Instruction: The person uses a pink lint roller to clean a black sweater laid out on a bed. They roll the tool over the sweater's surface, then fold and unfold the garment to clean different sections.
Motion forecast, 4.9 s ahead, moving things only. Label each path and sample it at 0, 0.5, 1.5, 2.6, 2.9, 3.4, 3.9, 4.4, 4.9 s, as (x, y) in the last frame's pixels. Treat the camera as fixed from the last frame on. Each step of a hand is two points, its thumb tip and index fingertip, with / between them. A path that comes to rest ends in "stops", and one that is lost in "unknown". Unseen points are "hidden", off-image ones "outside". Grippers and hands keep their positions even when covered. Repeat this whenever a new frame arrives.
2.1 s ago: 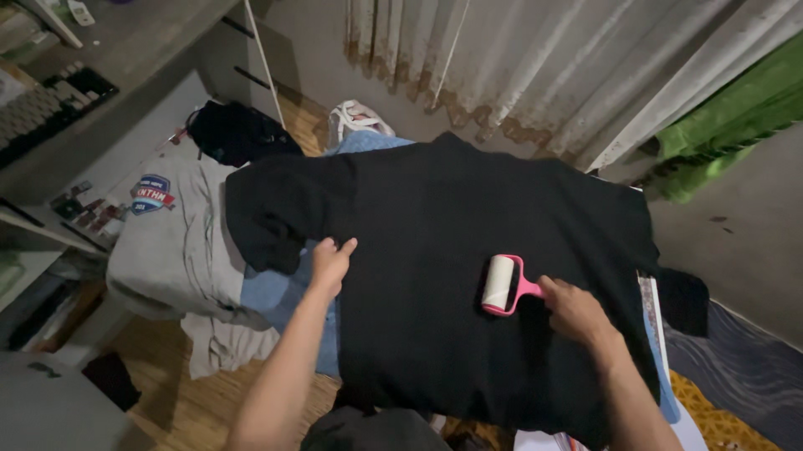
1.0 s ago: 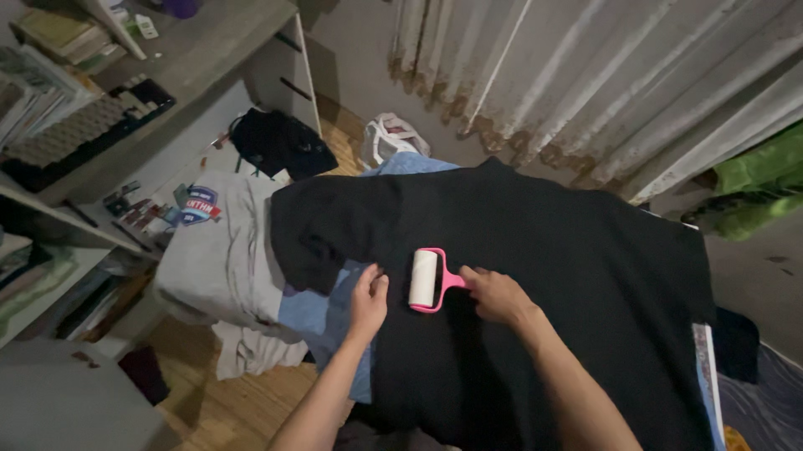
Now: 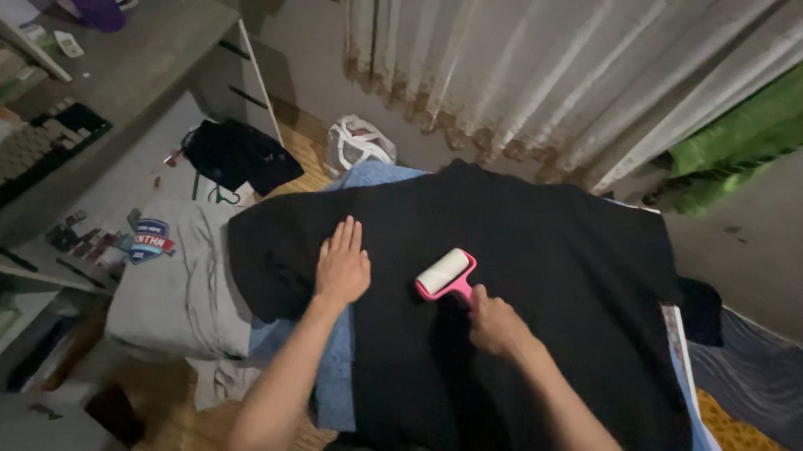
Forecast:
pink lint roller: (448, 277) (408, 209) (471, 306) (469, 199) (484, 215) (533, 301) (545, 340) (542, 238) (562, 267)
left hand: (364, 253)/(355, 222) (365, 255)/(355, 224) (464, 181)/(446, 170) (447, 171)/(441, 176) (449, 184)/(443, 169) (507, 256)/(525, 231) (499, 260)/(508, 225) (487, 262)/(490, 254) (502, 289)/(498, 249)
right hand: (474, 316)/(478, 303) (417, 250)/(426, 241) (492, 353)/(496, 338) (471, 244)/(482, 229) (510, 249)/(512, 237) (545, 352)/(555, 333) (531, 395)/(551, 384) (531, 280)/(549, 269) (578, 311)/(586, 295)

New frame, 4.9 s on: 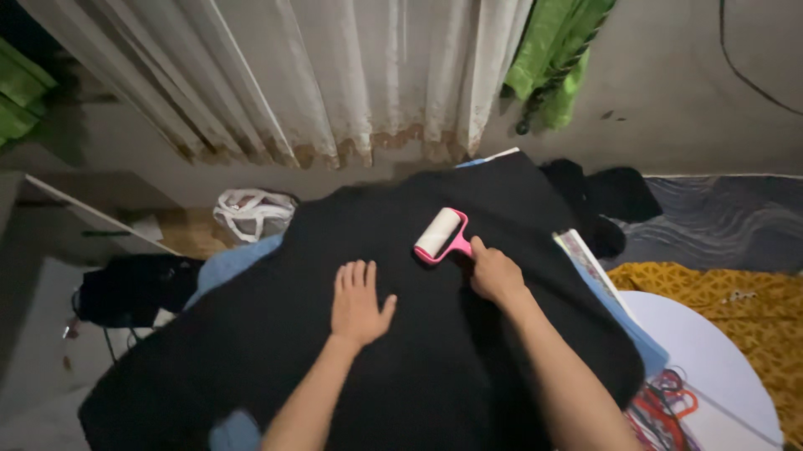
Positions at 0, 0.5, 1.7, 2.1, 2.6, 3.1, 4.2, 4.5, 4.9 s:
pink lint roller: (444, 238) (509, 298) (450, 194) (477, 219) (538, 274) (501, 217) (471, 204) (492, 260) (556, 260)
left hand: (393, 295)/(369, 260) (448, 277)/(442, 241) (416, 256)/(399, 224) (420, 256)/(407, 224) (479, 220)/(480, 187) (458, 223)/(452, 193) (446, 250)/(435, 219) (438, 305)/(420, 271) (449, 354)/(410, 317)
right hand: (478, 269)/(477, 251) (528, 354)/(539, 332) (465, 240)/(473, 221) (503, 266)/(509, 240) (560, 331)/(571, 306) (514, 264)/(526, 246) (486, 213)/(497, 224) (514, 260)/(522, 262) (581, 258)/(588, 254)

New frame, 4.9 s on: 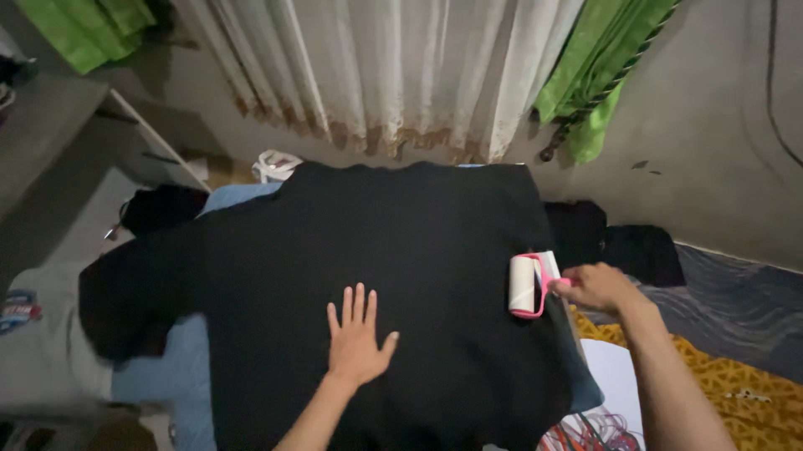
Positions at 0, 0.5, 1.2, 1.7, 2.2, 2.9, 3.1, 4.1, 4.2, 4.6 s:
pink lint roller: (529, 284) (434, 294) (459, 301) (531, 306) (438, 319) (425, 336) (457, 337) (505, 372) (485, 378) (429, 388)
left hand: (394, 336)/(370, 292) (408, 393)/(381, 344) (398, 387)/(391, 346) (397, 392)/(376, 344) (389, 387)/(369, 343) (396, 391)/(389, 354) (404, 397)/(395, 353) (405, 429)/(386, 374) (398, 427)/(381, 378) (290, 422)/(262, 404)
right hand: (552, 287)/(564, 288) (453, 289)/(465, 282) (480, 301)/(495, 298) (558, 307)/(560, 299) (457, 315)/(470, 304) (447, 336)/(465, 339) (480, 339)/(496, 339) (531, 375)/(542, 365) (509, 379)/(522, 367) (451, 390)/(473, 391)

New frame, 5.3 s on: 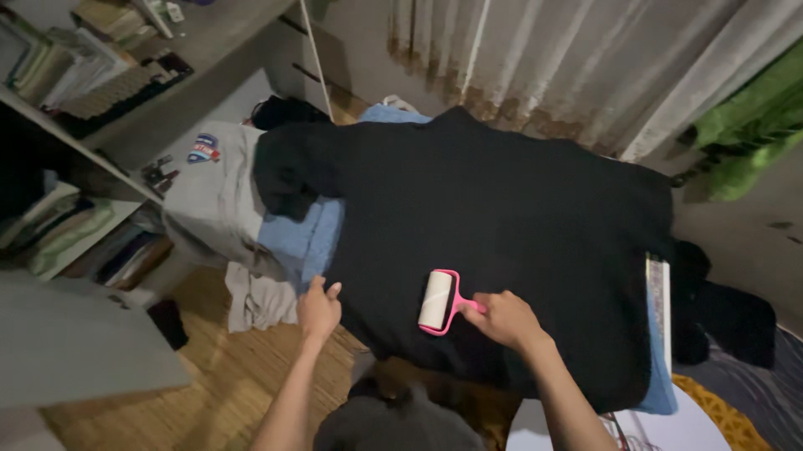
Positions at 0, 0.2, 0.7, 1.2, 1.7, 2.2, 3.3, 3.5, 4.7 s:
pink lint roller: (443, 302) (416, 297) (355, 278) (410, 288) (481, 321) (489, 306) (491, 192) (492, 178) (491, 166)
left hand: (335, 284)/(323, 280) (334, 282)/(327, 277) (329, 270)/(331, 281) (349, 283)/(339, 274) (450, 289)/(456, 255) (443, 292)/(447, 249) (441, 229)/(444, 198) (440, 227)/(443, 197) (436, 225)/(441, 202)
right hand: (462, 306)/(480, 315) (436, 301)/(454, 311) (375, 280)/(395, 285) (426, 296)/(448, 302) (496, 334)/(517, 349) (491, 327)/(495, 352) (490, 208)/(487, 235) (491, 193)/(488, 219) (491, 183)/(495, 207)

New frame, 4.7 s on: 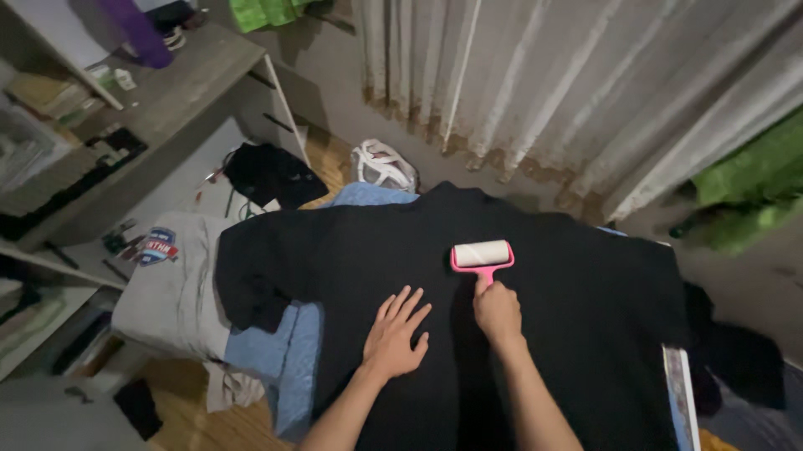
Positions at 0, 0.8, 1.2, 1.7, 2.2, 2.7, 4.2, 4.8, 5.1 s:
pink lint roller: (482, 259) (491, 287) (490, 286) (489, 283) (464, 291) (464, 291) (435, 284) (509, 283) (590, 304)
black sweater: (496, 326) (496, 334) (500, 326) (505, 322) (486, 326) (490, 321) (489, 342) stops
left hand: (424, 337)/(428, 306) (276, 299)/(229, 295) (222, 281)/(212, 249) (228, 295)/(203, 270) (255, 295)/(244, 253) (299, 316)/(286, 277) (380, 356)/(377, 328) (378, 347)/(387, 310) (372, 319)/(384, 290)
right hand: (482, 275)/(488, 296) (489, 318)/(509, 319) (488, 316)/(509, 314) (485, 318)/(508, 313) (360, 297)/(369, 278) (338, 299)/(342, 281) (437, 315)/(451, 319) (487, 323)/(511, 315) (561, 339)/(577, 340)

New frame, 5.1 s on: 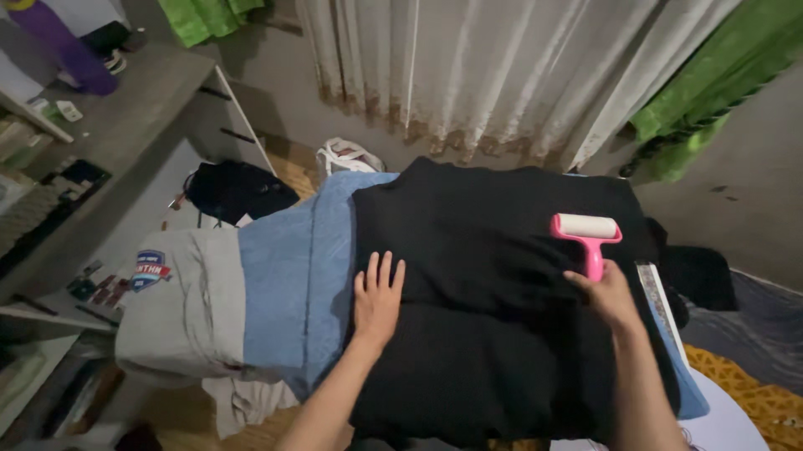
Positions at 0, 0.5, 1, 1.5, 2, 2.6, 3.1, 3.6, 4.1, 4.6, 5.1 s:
pink lint roller: (587, 234) (634, 257) (673, 276) (661, 285) (562, 304) (455, 277) (387, 256) (464, 276) (538, 301) (564, 278) (456, 232)
left hand: (392, 292)/(399, 263) (403, 308)/(422, 285) (532, 339)/(546, 309) (541, 342)/(551, 316) (418, 275)/(414, 242) (374, 279)/(364, 277) (361, 280)/(361, 278) (363, 279)/(362, 281) (405, 236)/(373, 241) (380, 223)/(368, 232) (374, 224)/(366, 235)
right hand: (565, 274)/(578, 274) (605, 301)/(626, 284) (620, 308)/(654, 327) (620, 314)/(652, 331) (578, 313)/(594, 320) (472, 284)/(493, 299) (403, 258)/(426, 269) (484, 281)/(500, 294) (554, 309)/(574, 325) (577, 289)/(601, 305) (470, 241)/(490, 256)

